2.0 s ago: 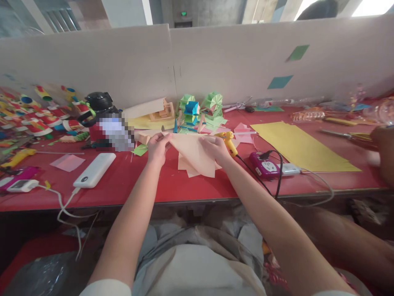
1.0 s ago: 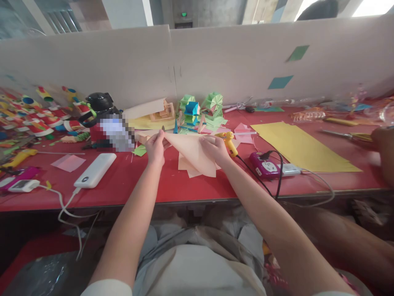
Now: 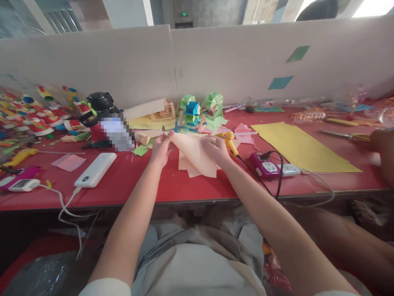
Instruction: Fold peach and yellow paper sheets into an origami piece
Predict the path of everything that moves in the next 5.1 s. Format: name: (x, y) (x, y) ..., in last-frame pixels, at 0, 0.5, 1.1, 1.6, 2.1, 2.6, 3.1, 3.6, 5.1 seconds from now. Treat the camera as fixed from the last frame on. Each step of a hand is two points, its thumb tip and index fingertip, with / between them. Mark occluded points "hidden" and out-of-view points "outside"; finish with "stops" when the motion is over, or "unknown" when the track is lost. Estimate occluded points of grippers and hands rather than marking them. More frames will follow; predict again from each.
folded peach paper sheet: (196, 151) (197, 152) (196, 149) (195, 149) (196, 151) (195, 152) (195, 148) (195, 148) (188, 145)
left hand: (173, 131)/(172, 135) (164, 128)/(167, 136) (186, 140)/(183, 139) unknown

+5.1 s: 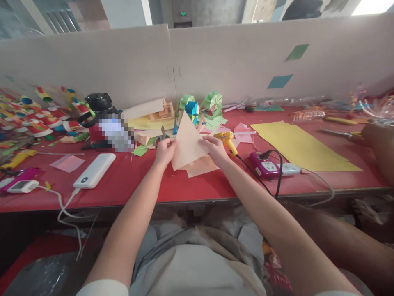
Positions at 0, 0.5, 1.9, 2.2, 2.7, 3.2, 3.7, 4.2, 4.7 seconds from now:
folded peach paper sheet: (187, 145) (191, 149) (187, 167) (173, 156) (170, 148) (182, 154) (187, 156) stops
left hand: (179, 141)/(179, 143) (183, 145)/(181, 145) (183, 149)/(187, 152) (164, 143)/(168, 144) (151, 139)/(154, 140) (167, 143)/(168, 143) (173, 148)/(174, 149) stops
right hand: (199, 140)/(200, 141) (198, 140)/(202, 145) (192, 153)/(190, 155) (200, 151)/(199, 152) (201, 145)/(200, 147) (197, 141)/(196, 143) (201, 139)/(201, 142) stops

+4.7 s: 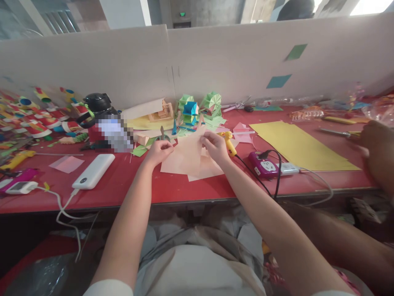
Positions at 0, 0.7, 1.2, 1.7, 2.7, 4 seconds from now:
folded peach paper sheet: (187, 155) (193, 143) (187, 133) (185, 146) (190, 145) (187, 145)
left hand: (173, 149)/(173, 152) (166, 145)/(166, 145) (158, 128)/(164, 135) (174, 140)/(170, 135) (175, 139)/(174, 139) (185, 146)/(181, 143)
right hand: (203, 139)/(201, 140) (213, 129)/(212, 131) (219, 128)/(216, 131) (197, 141)/(203, 144) (198, 142)/(197, 139) (195, 143)/(196, 145)

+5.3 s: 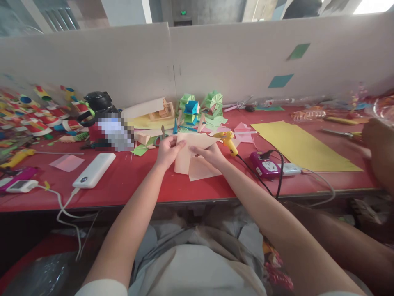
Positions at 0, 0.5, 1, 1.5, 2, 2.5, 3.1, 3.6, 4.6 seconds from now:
folded peach paper sheet: (188, 146) (188, 146) (186, 149) (189, 144) (192, 156) (192, 165) (193, 153) (193, 153) (191, 163)
left hand: (187, 142)/(185, 140) (181, 136)/(181, 137) (178, 134)/(178, 139) (184, 138)/(184, 143) (188, 150)/(185, 152) (191, 157)/(191, 158) (183, 147)/(179, 152) (180, 146)/(179, 148) (178, 147)/(179, 149)
right hand: (191, 147)/(192, 146) (193, 145)/(194, 147) (190, 149)/(193, 150) (194, 143)/(196, 145) (207, 131)/(199, 137) (192, 152)/(193, 156) (201, 140)/(201, 143) (201, 141)/(201, 145) (198, 154)/(197, 156)

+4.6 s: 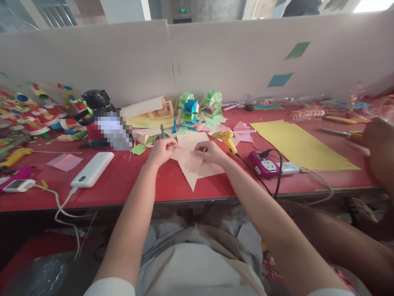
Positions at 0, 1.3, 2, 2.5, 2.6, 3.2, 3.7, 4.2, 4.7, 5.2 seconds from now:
folded peach paper sheet: (190, 162) (192, 167) (192, 150) (187, 153) (187, 156) (190, 159) stops
left hand: (177, 146)/(178, 148) (182, 152)/(183, 153) (177, 145)/(178, 139) (184, 154)/(190, 134) (183, 155)/(193, 138) (180, 156)/(187, 149) (186, 152)/(189, 149) (185, 154)/(189, 146) (187, 151)/(190, 146) (188, 151)/(190, 148)
right hand: (197, 153)/(196, 155) (190, 155)/(189, 158) (198, 140)/(197, 140) (189, 149)/(191, 141) (189, 149)/(192, 144) (198, 150)/(197, 137) (198, 145)/(197, 149) (200, 147)/(198, 146) stops

